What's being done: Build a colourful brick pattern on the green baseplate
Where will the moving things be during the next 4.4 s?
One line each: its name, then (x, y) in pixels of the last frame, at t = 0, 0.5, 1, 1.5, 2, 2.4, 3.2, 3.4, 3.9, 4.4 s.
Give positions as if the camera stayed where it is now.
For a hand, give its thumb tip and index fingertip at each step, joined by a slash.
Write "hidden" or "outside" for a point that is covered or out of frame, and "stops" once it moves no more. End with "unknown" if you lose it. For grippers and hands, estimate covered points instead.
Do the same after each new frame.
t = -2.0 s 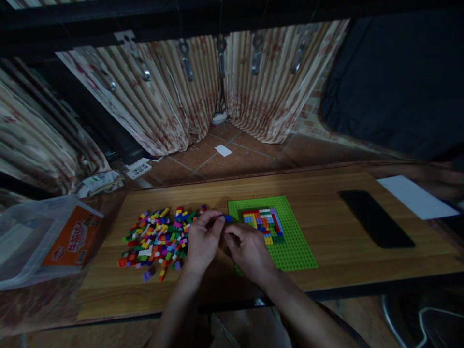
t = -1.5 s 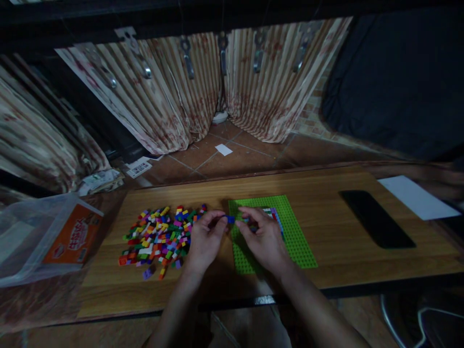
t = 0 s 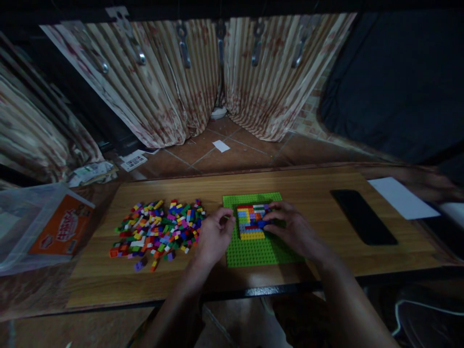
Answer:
left hand: (234, 219)/(236, 215) (250, 228)/(255, 218) (258, 228)/(262, 225) (259, 227)/(262, 228) (259, 229)/(262, 230) (204, 204)/(207, 199) (160, 211)/(164, 208) (165, 218)/(170, 213) (173, 217)/(179, 214) (207, 224)/(210, 224)
right hand: (266, 226)/(263, 223) (275, 216)/(273, 211) (270, 220)/(270, 207) (270, 220)/(271, 207) (269, 220)/(271, 204) (273, 197)/(274, 195) (203, 229)/(201, 227) (204, 227)/(200, 226) (203, 226)/(200, 224) (208, 226)/(204, 222)

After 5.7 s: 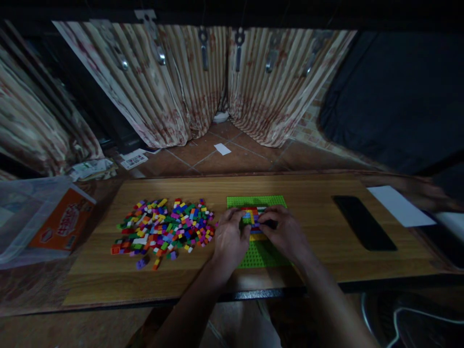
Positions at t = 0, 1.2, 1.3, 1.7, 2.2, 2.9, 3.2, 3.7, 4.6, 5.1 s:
small green brick: hidden hidden hidden hidden hidden (196, 216) (232, 221) (251, 226) (257, 225) (258, 224)
left hand: (247, 226)/(248, 214) (251, 225)/(248, 210) (251, 226)/(248, 211) (234, 216)/(233, 203) (186, 221)/(195, 206) (204, 215)/(207, 213) (233, 220)/(235, 220) (251, 225)/(248, 224) (244, 223)/(242, 213) (251, 226)/(243, 209)
right hand: (262, 225)/(257, 222) (263, 220)/(262, 219) (264, 220)/(263, 219) (256, 214)/(256, 214) (234, 220)/(233, 222) (239, 217)/(236, 218) (242, 219)/(238, 213) (254, 228)/(247, 224) (261, 229)/(261, 226) (264, 227)/(262, 223)

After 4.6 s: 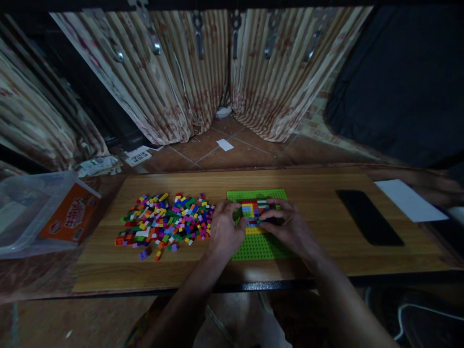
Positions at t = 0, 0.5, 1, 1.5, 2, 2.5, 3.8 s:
left hand: (244, 217)/(242, 207) (251, 220)/(243, 203) (252, 219)/(245, 203) (251, 220)/(245, 201) (207, 198)/(202, 188) (165, 205)/(169, 200) (179, 211)/(185, 208)
right hand: (261, 223)/(260, 220) (264, 221)/(262, 217) (265, 216)/(265, 215) (265, 217)/(264, 214) (261, 206)/(260, 204) (217, 219)/(214, 218) (187, 217)/(184, 213)

